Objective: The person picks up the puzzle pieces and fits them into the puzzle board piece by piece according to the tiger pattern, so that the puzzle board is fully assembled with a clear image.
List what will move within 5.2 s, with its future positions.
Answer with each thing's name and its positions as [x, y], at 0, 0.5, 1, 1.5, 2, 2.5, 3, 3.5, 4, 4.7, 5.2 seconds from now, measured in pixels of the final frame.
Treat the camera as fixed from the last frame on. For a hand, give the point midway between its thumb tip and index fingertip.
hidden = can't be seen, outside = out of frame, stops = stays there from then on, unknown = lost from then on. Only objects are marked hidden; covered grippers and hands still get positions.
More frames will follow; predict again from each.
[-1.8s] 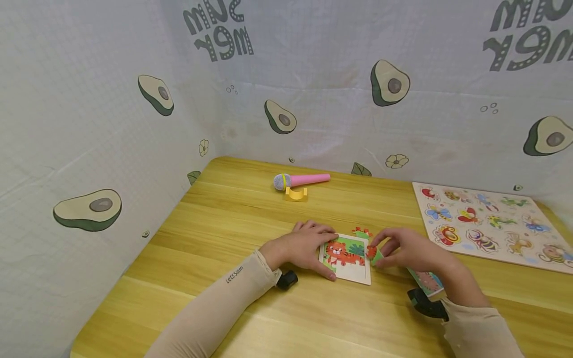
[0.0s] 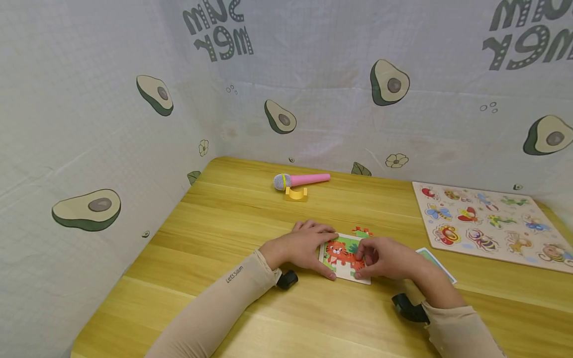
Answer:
orange and green jigsaw piece: [362, 232] [362, 232] [362, 232] [361, 232] [361, 233] [366, 232] [365, 232] [366, 232] [362, 241] [351, 257] [347, 261]
right hand: [368, 271] [369, 275] [369, 274] [376, 235] [376, 236] [380, 235] [383, 236] [385, 236] [378, 244] [361, 266] [360, 268]

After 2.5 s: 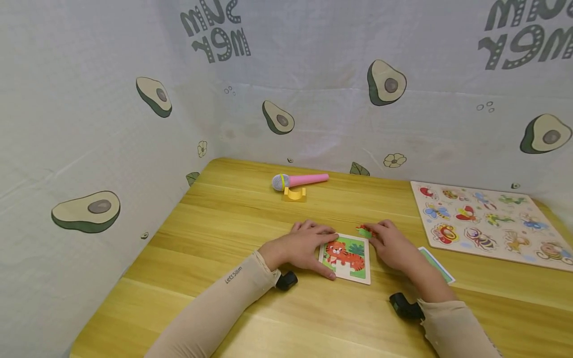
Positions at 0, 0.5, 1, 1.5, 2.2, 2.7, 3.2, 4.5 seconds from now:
orange and green jigsaw piece: [364, 232] [364, 232] [365, 232] [360, 240] [349, 256] [346, 260] stops
right hand: [378, 234] [382, 236] [383, 235] [377, 243] [359, 266] [358, 267] [361, 264] [359, 262]

